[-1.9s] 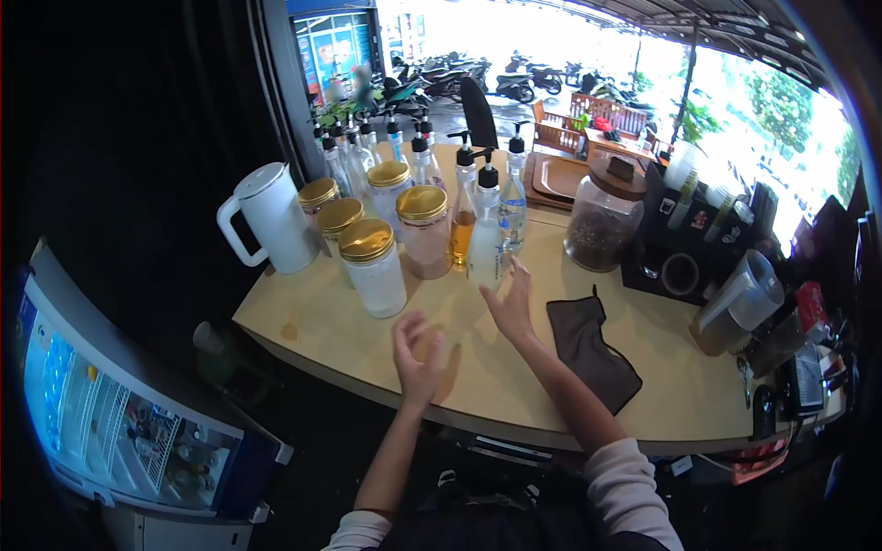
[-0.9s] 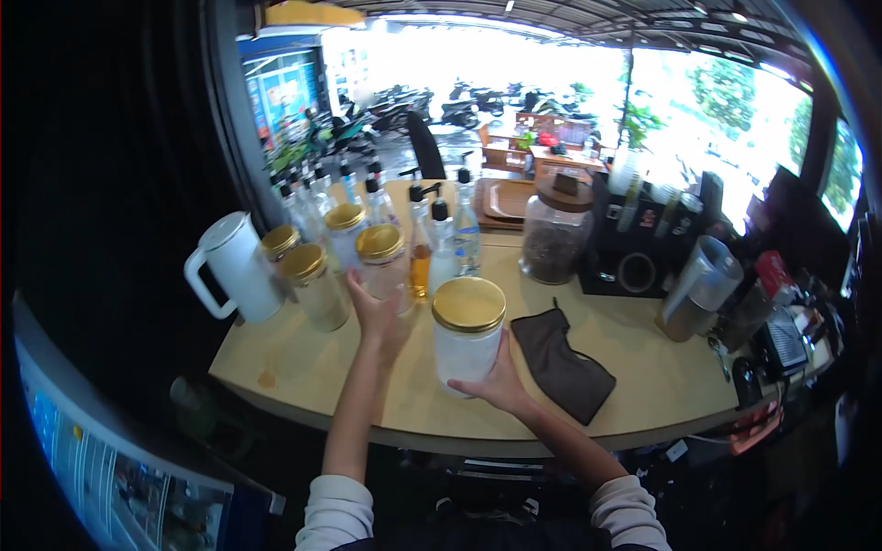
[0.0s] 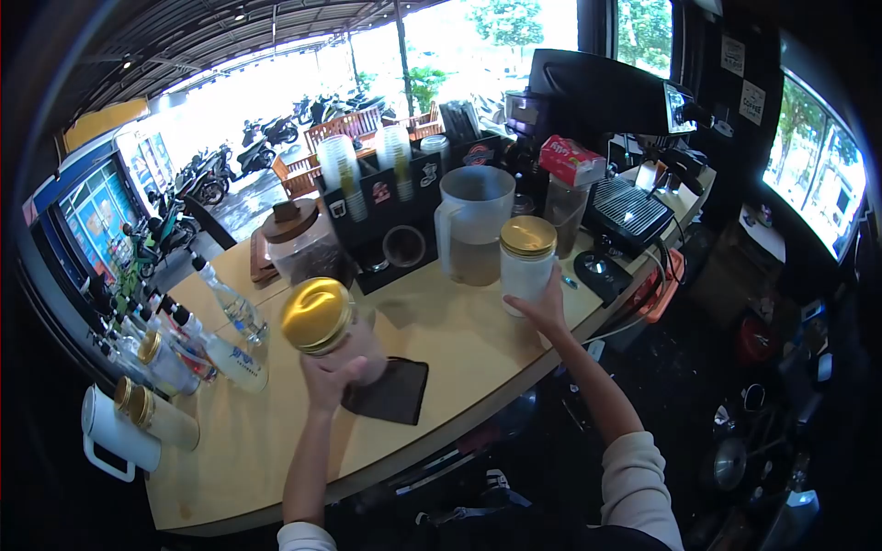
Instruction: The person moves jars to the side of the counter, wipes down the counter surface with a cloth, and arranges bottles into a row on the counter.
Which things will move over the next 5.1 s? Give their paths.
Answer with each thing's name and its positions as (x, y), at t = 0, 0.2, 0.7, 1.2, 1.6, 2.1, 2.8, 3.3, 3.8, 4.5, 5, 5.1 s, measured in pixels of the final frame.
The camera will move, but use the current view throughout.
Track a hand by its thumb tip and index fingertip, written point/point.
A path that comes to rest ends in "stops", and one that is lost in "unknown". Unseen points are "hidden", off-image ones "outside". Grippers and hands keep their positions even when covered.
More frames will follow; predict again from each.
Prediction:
gold-lidded jar of pinkish powder: (335, 335) (423, 305) (562, 285) (567, 278) stops
gold-lidded jar of cream powder: (164, 420) (164, 420) (164, 420) (164, 420) (164, 420) (164, 420) (168, 420) (195, 424) (201, 426) (218, 414) (383, 330) (434, 308)
gold-lidded jar of brown powder: (128, 395) (128, 395) (128, 395) (128, 395) (128, 395) (128, 395) (128, 395) (128, 395) (133, 405) (137, 427) (263, 395) (296, 378)
left hand: (365, 362)/(339, 328) (452, 340)/(431, 302) (581, 312)/(545, 269) (558, 326)/(534, 285) (529, 342)/(508, 306) (309, 436)/(290, 416) (175, 427)/(152, 421) (172, 442)/(129, 410) (134, 391)/(108, 402) (138, 422)/(108, 411) (265, 410)/(224, 354) (303, 392)/(258, 336)
right hand: (508, 298)/(546, 258) (509, 287)/(544, 249) (552, 330)/(579, 277) (553, 320)/(573, 278) (568, 316)/(593, 290) (332, 441)/(323, 431) (200, 461)/(185, 433) (198, 464)/(192, 412) (203, 469)/(197, 413) (214, 462)/(217, 409) (359, 380)/(392, 323) (409, 355)/(447, 298)

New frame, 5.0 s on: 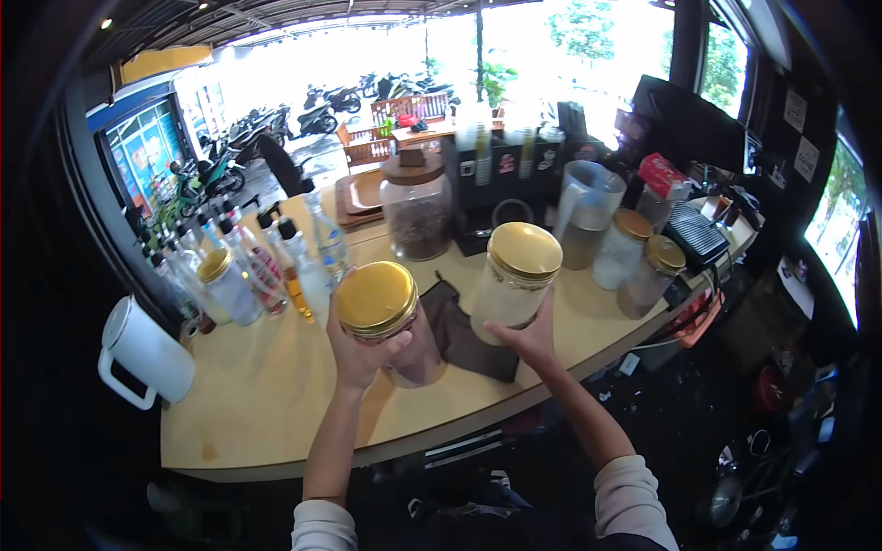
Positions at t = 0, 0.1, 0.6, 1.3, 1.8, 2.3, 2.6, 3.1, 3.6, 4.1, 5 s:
gold-lidded jar of cream powder: (514, 282) (557, 273) (592, 261) (584, 257) stops
gold-lidded jar of brown powder: (389, 324) (431, 311) (528, 289) (529, 235) stops
gold-lidded jar of lavender powder: (230, 287) (230, 287) (230, 287) (230, 287) (230, 287) (230, 287) (230, 287) (221, 290) (229, 337) (505, 325) (622, 287)
left hand: (407, 335)/(358, 272) (456, 320)/(407, 258) (561, 297)/(516, 240) (559, 230)/(508, 200) (542, 288)/(515, 252) (293, 375)/(275, 355) (219, 392)/(203, 376) (202, 388)/(190, 372) (261, 360)/(212, 318) (523, 373)/(487, 304) (556, 352)/(550, 318)
right hand: (487, 324)/(526, 277) (532, 311)/(569, 266) (574, 288)/(615, 259) (575, 293)/(612, 264) (580, 298)/(605, 275) (335, 367)/(333, 355) (211, 302)/(206, 267) (204, 293)/(210, 252) (217, 361)/(207, 298) (479, 390)/(527, 322) (593, 316)/(637, 299)

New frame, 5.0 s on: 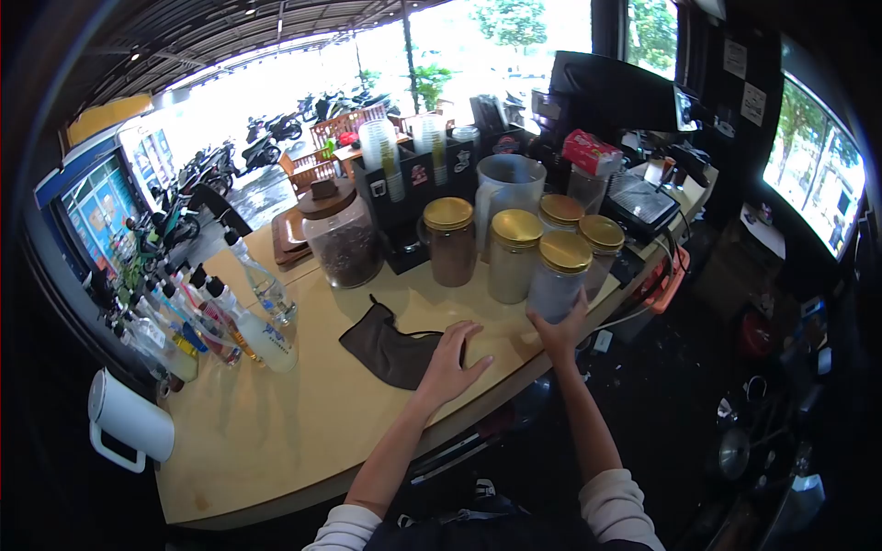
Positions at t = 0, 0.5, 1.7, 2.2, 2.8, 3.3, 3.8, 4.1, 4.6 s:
dark brown cloth: (390, 349) (392, 345) (228, 415) stops
pump bottle of amber syrup: (232, 325) (232, 325) (232, 325) (235, 325) (215, 350) (201, 357) stops
pump bottle of cloudy white syrup: (259, 335) (259, 335) (259, 335) (259, 324) (244, 325) (224, 328) stops
clear pump bottle with blue label: (266, 287) (266, 287) (266, 287) (266, 287) (266, 287) (266, 287) (248, 288) (231, 293) (226, 284)
left hand: (490, 359)/(478, 327) (374, 388)/(361, 362) (206, 404)/(198, 391) (255, 335)/(227, 314) (234, 361)/(213, 342) (221, 366)/(195, 350) (221, 369)/(198, 354) (220, 369)/(198, 353) (270, 324)/(244, 299)
right hand: (532, 313)/(576, 286) (385, 375)/(371, 350) (223, 419)/(210, 394) (262, 361)/(272, 321) (251, 359)/(265, 317) (244, 352)/(256, 313) (261, 311)/(270, 278) (247, 317)/(256, 286) (348, 318)/(347, 296)

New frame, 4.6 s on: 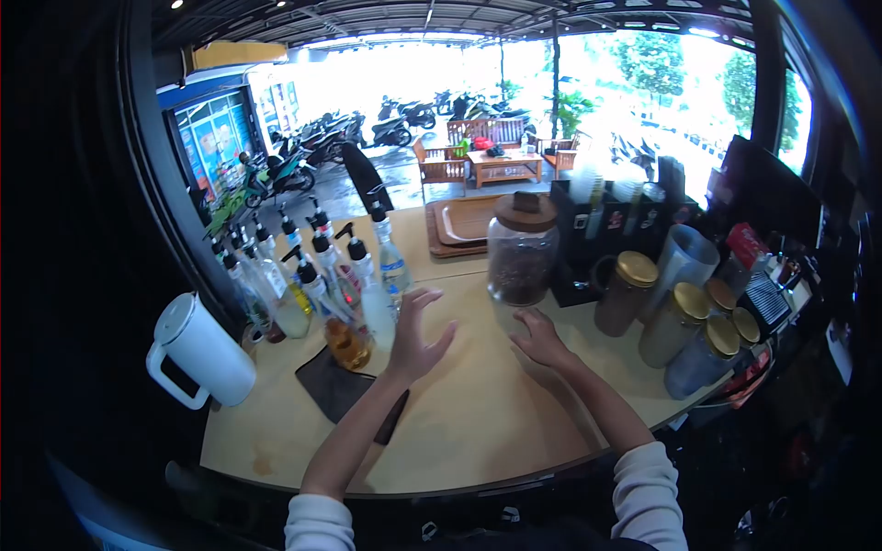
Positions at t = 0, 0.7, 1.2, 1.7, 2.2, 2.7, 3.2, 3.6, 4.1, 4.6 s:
dark brown cloth: (347, 391) (347, 391) (347, 391) (347, 391) (349, 396) (329, 431) (537, 421) (563, 346) (521, 307) (515, 297)
large glass jar with wooden lid: (522, 249) (523, 249) (484, 296) (448, 332) stops
left hand: (454, 326)/(435, 291) (543, 236)/(497, 191) (501, 287)/(457, 246) (460, 326)/(394, 274) (375, 416)/(367, 414) (290, 371)/(288, 355) (548, 373)/(554, 358) (562, 378)/(569, 353) (488, 379)/(487, 370) (420, 394)/(410, 389)
right hand: (511, 336)/(515, 314) (539, 345)/(542, 328) (537, 344)/(543, 327) (540, 343)/(543, 329) (550, 339)/(548, 333) (383, 433)/(378, 386) (577, 353)/(569, 346) (611, 351)/(593, 344) (503, 292)/(519, 272) (496, 285)/(500, 269)

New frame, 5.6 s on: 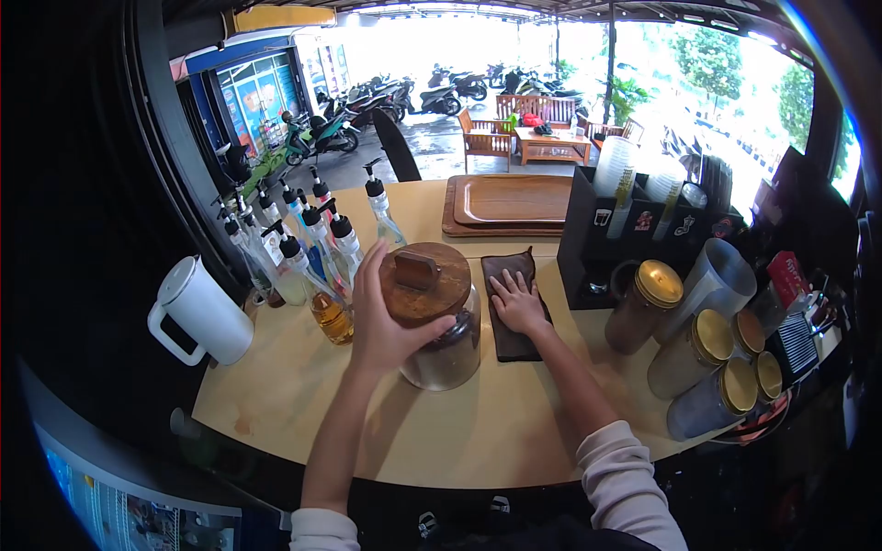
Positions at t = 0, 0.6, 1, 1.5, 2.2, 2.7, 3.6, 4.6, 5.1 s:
dark brown cloth: (515, 306) (530, 293) (495, 282) (519, 300) (569, 384) (523, 317) (519, 299) (491, 358) (501, 362)
large glass jar with wooden lid: (431, 317) (406, 335) (397, 333) (394, 338) (391, 343) (382, 342) (366, 345) (507, 241) (528, 241)
left hand: (446, 317)/(377, 243) (398, 349)/(395, 274) (395, 346)/(384, 277) (389, 345)/(377, 283) (387, 343)/(375, 285) (396, 356)/(326, 295) (374, 372)/(308, 320) (521, 233)/(485, 186) (546, 228)/(511, 191)
right hand: (493, 298)/(493, 276) (502, 280)/(509, 259) (467, 271)/(470, 252) (497, 286)/(508, 270) (549, 368)/(565, 341) (510, 298)/(526, 278) (497, 287)/(505, 265) (455, 369)/(442, 341) (455, 369)/(444, 340)

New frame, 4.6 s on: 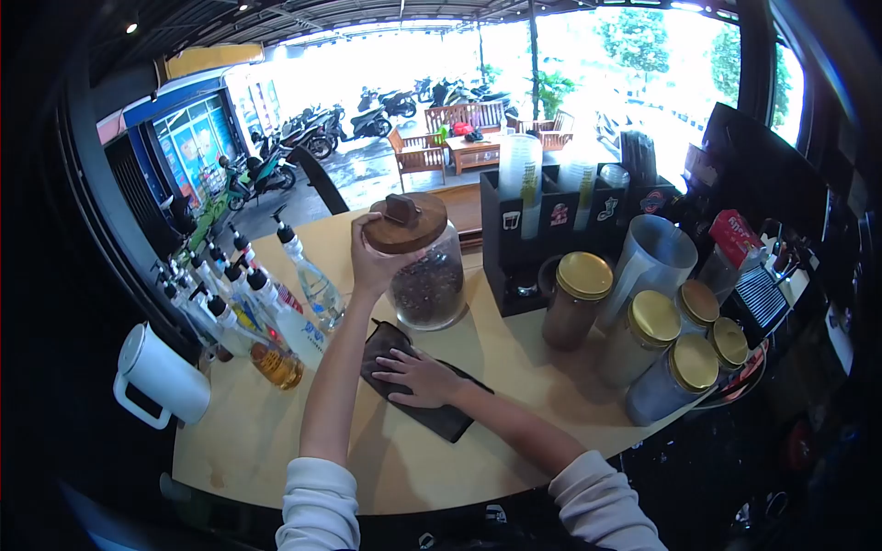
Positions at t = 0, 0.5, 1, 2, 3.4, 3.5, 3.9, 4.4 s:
dark brown cloth: (420, 382) (430, 386) (429, 389) (452, 379) (370, 441) (397, 446) (576, 415) (462, 368)
large glass jar with wooden lid: (418, 263) (443, 257) (450, 251) stops
left hand: (424, 255)/(381, 215) (454, 243)/(413, 213) (471, 227)/(421, 210) (410, 278)/(368, 246) (317, 462)/(299, 430) (323, 462)/(306, 430) (335, 457)/(321, 422) (254, 484)/(235, 460)
right hand: (392, 397)/(375, 372) (392, 397)/(378, 371) (397, 398)/(387, 376) (433, 393)/(419, 366) (347, 448)/(337, 434) (381, 436)/(378, 430) (574, 423)/(574, 404) (421, 374)/(428, 351)

